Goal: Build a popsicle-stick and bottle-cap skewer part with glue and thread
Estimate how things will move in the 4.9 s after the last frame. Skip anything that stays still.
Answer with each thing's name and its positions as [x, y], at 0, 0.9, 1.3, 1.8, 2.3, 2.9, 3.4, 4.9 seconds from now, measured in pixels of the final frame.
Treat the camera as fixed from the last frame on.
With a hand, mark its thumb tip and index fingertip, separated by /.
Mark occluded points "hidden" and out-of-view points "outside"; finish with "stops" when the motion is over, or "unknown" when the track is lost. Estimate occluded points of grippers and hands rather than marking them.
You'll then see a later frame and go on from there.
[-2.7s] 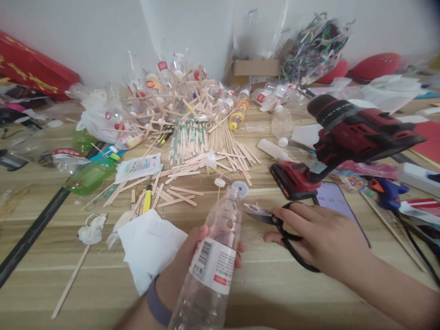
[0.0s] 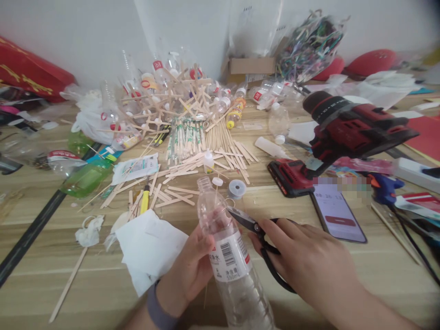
clear plastic bottle with white label: [231, 258] [220, 259] [210, 262] [211, 262] [209, 261] [212, 264] [215, 266] [209, 248]
black scissors: [264, 237] [265, 228] [269, 227] [270, 225] [270, 221] [285, 221] [283, 228] [283, 228]
left hand: [215, 235]/[226, 216] [208, 224]/[231, 227] [201, 219]/[228, 234] [203, 223]/[229, 235] [204, 220]/[234, 236] [206, 222]/[234, 229] [210, 225]/[238, 244] [199, 216]/[213, 211]
right hand: [268, 231]/[260, 226] [264, 223]/[261, 218] [257, 229]/[258, 215] [263, 228]/[265, 215] [270, 222]/[264, 211] [283, 219]/[278, 208] [238, 217]/[251, 230] [246, 215]/[244, 229]

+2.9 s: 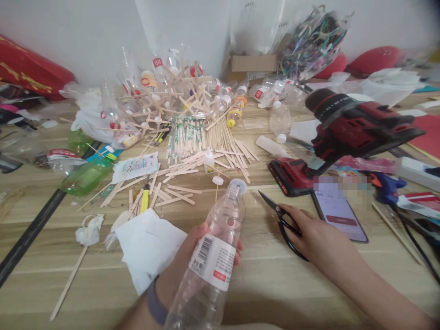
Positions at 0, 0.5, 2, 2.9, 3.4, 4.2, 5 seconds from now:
clear plastic bottle with white label: [212, 263] [215, 265] [209, 247] [217, 253] [215, 259] [205, 263] [178, 255]
thread spool: [239, 187] [239, 187] [239, 187] [239, 187] [239, 187] [234, 189] [260, 174]
left hand: [206, 222]/[234, 229] [211, 224]/[238, 243] [200, 216]/[213, 210] [220, 234]/[218, 208] [211, 228]/[226, 212] [190, 229]/[217, 220] [155, 223]/[190, 203]
right hand: [284, 219]/[279, 207] [239, 217]/[252, 230] [246, 215]/[245, 229] [236, 217]/[224, 193] [220, 218]/[221, 195] [235, 199]/[223, 186] [266, 179]/[260, 171]

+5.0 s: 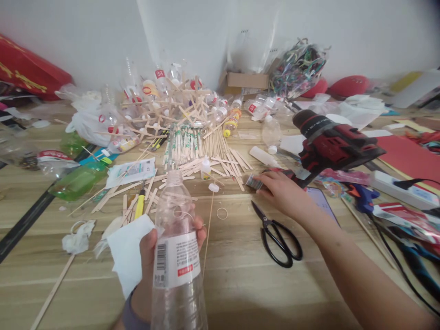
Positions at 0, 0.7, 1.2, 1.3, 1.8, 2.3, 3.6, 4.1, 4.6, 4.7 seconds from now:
clear plastic bottle with white label: [177, 259] [173, 265] [186, 261] [191, 260] [201, 256] [204, 257] [208, 270] [207, 269] [213, 269] [207, 266]
thread spool: [254, 182] [253, 167] [241, 149] stops
left hand: [155, 228]/[189, 208] [151, 232]/[187, 210] [169, 225]/[199, 222] [176, 225]/[205, 226] [194, 224]/[211, 221] [203, 224]/[211, 236] [195, 242]/[222, 238] [196, 239]/[223, 239] [202, 236]/[223, 241] [196, 235]/[221, 236]
right hand: [259, 187]/[254, 179] [260, 186]/[250, 177] [217, 233]/[209, 221] [218, 231]/[216, 239] [226, 234]/[217, 238] [223, 225]/[219, 229] unknown

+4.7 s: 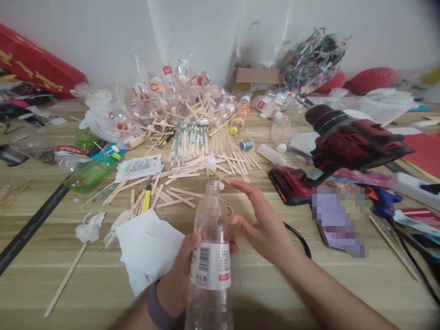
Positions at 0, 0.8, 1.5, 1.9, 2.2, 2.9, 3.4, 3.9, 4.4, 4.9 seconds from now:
clear plastic bottle with white label: [210, 262] [218, 269] [203, 255] [210, 264] [209, 262] [204, 260] [206, 276] [198, 285] stops
wooden skewer with white bottle cap: [221, 186] [221, 186] [221, 186] [275, 236] [273, 238] [229, 211] stops
left hand: [200, 231]/[225, 234] [205, 238]/[229, 238] [202, 212]/[225, 227] [209, 219]/[232, 234] [208, 216]/[227, 228] [206, 220]/[232, 233] [211, 230]/[242, 249] [216, 238]/[238, 266] [210, 237]/[243, 270] [203, 232]/[236, 287]
right hand: [225, 216]/[231, 185] [221, 224]/[229, 186] [244, 205]/[236, 193] [256, 192]/[249, 182] [263, 187]/[258, 191] [246, 212]/[239, 219] [260, 201]/[251, 202] [265, 244]/[251, 253] [261, 243]/[253, 249] [257, 251]/[251, 251]

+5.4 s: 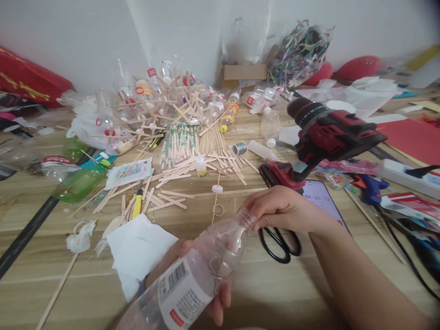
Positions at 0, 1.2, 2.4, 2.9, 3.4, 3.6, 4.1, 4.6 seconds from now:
clear plastic bottle with white label: [187, 287] [165, 295] [163, 297] [162, 297] [163, 294] [163, 294] [164, 286] [162, 289]
wooden skewer with white bottle cap: [214, 211] [214, 211] [214, 211] [214, 211] [208, 237] [208, 235] [201, 231] [206, 222]
toothpick: [235, 204] [207, 225] [192, 210] [193, 209] hidden hidden hidden hidden
left hand: [186, 239]/[237, 258] [165, 280]/[182, 244] [201, 210]/[203, 228] [202, 208]/[204, 222] [209, 204]/[211, 213] [212, 200]/[212, 211] [206, 190]/[211, 200] [197, 181]/[206, 192]
right hand: [252, 229]/[250, 233] [223, 203]/[225, 206] [219, 235]/[216, 240] [218, 230]/[220, 236] [220, 211]/[216, 208] [220, 205]/[215, 203] [214, 221]/[216, 225] [200, 257]/[194, 258]

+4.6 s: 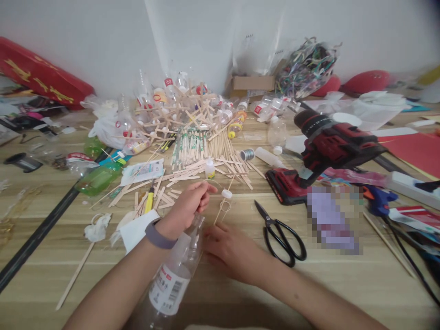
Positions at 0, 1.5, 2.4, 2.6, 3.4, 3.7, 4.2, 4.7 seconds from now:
clear plastic bottle with white label: [174, 278] [175, 288] [176, 294] [175, 300] [176, 302] [175, 303] [177, 302] [176, 298]
wooden skewer with white bottle cap: [217, 218] [223, 231] [219, 245] [222, 248] [227, 249] [225, 249] [227, 249] [224, 247]
left hand: [207, 182]/[216, 192] [228, 209]/[221, 218] [232, 226]/[228, 240] [233, 231]/[228, 247] [236, 242]/[233, 258] [236, 233]/[234, 249] [238, 229]/[232, 245] [233, 225]/[221, 239]
right hand: [207, 254]/[202, 254] [235, 207]/[227, 205] [233, 202]/[227, 200] [232, 201]/[230, 208] [233, 198]/[228, 202] [231, 199]/[229, 203] [229, 203]/[226, 206] [232, 239]/[233, 241]

